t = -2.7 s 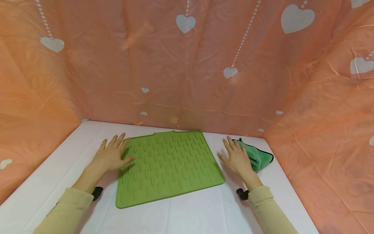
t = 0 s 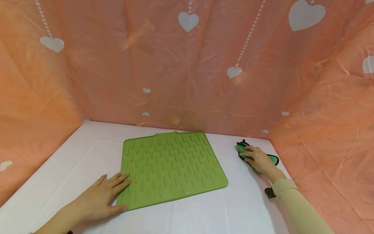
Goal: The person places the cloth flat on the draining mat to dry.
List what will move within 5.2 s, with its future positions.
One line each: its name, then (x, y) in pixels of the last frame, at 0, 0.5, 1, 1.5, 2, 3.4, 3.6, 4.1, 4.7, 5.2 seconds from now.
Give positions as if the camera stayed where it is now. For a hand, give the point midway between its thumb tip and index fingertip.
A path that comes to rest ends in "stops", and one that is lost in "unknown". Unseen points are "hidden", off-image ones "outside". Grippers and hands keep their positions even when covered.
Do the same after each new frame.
green cloth with black trim: (256, 157) (251, 152) (235, 141) (200, 145) (179, 162) (186, 170) (186, 170) (186, 169) (180, 162) (170, 156)
right hand: (241, 158) (243, 152) (230, 143) (197, 149) (176, 169) (200, 156) (200, 157) (202, 153) (200, 144) (192, 138)

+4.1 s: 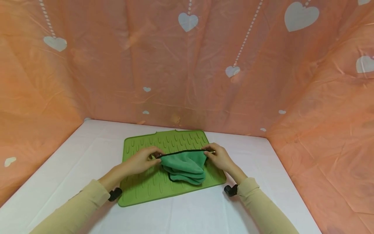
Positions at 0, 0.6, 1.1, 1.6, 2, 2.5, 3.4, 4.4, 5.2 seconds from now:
green cloth with black trim: (185, 166) (179, 159) (170, 154) (169, 154) (170, 158) (171, 157) (169, 156) (174, 159) (176, 159)
left hand: (161, 158) (148, 144) (138, 136) (139, 137) (141, 140) (143, 154) (154, 164) (150, 149) (156, 146)
right hand: (201, 151) (199, 141) (192, 136) (187, 136) (188, 139) (189, 152) (177, 176) (196, 152) (198, 150)

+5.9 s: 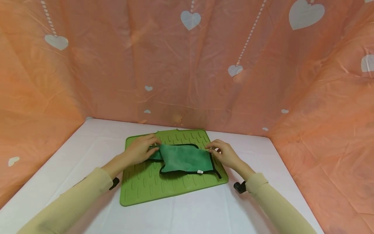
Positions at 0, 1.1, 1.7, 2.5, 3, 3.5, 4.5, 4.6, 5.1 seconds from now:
green cloth with black trim: (180, 159) (177, 158) (177, 157) (176, 166) (176, 167) stops
left hand: (158, 148) (160, 174) (154, 164) (151, 193) (148, 172) (152, 174) (144, 177) (144, 179) (137, 157)
right hand: (205, 150) (203, 175) (204, 171) (208, 180) (212, 161) (207, 162) (208, 165) (208, 166) (205, 154)

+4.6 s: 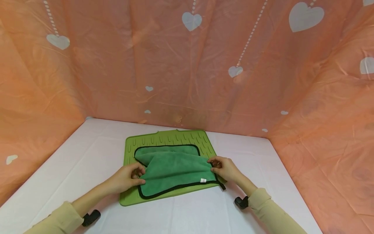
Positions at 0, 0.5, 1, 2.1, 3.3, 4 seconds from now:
green cloth with black trim: (175, 170) (175, 170) (175, 170) (175, 164) (175, 163) (176, 161)
left hand: (143, 178) (137, 157) (137, 149) (139, 144) (143, 141) (160, 158)
right hand: (207, 167) (205, 154) (196, 148) (196, 136) (191, 136) (191, 152)

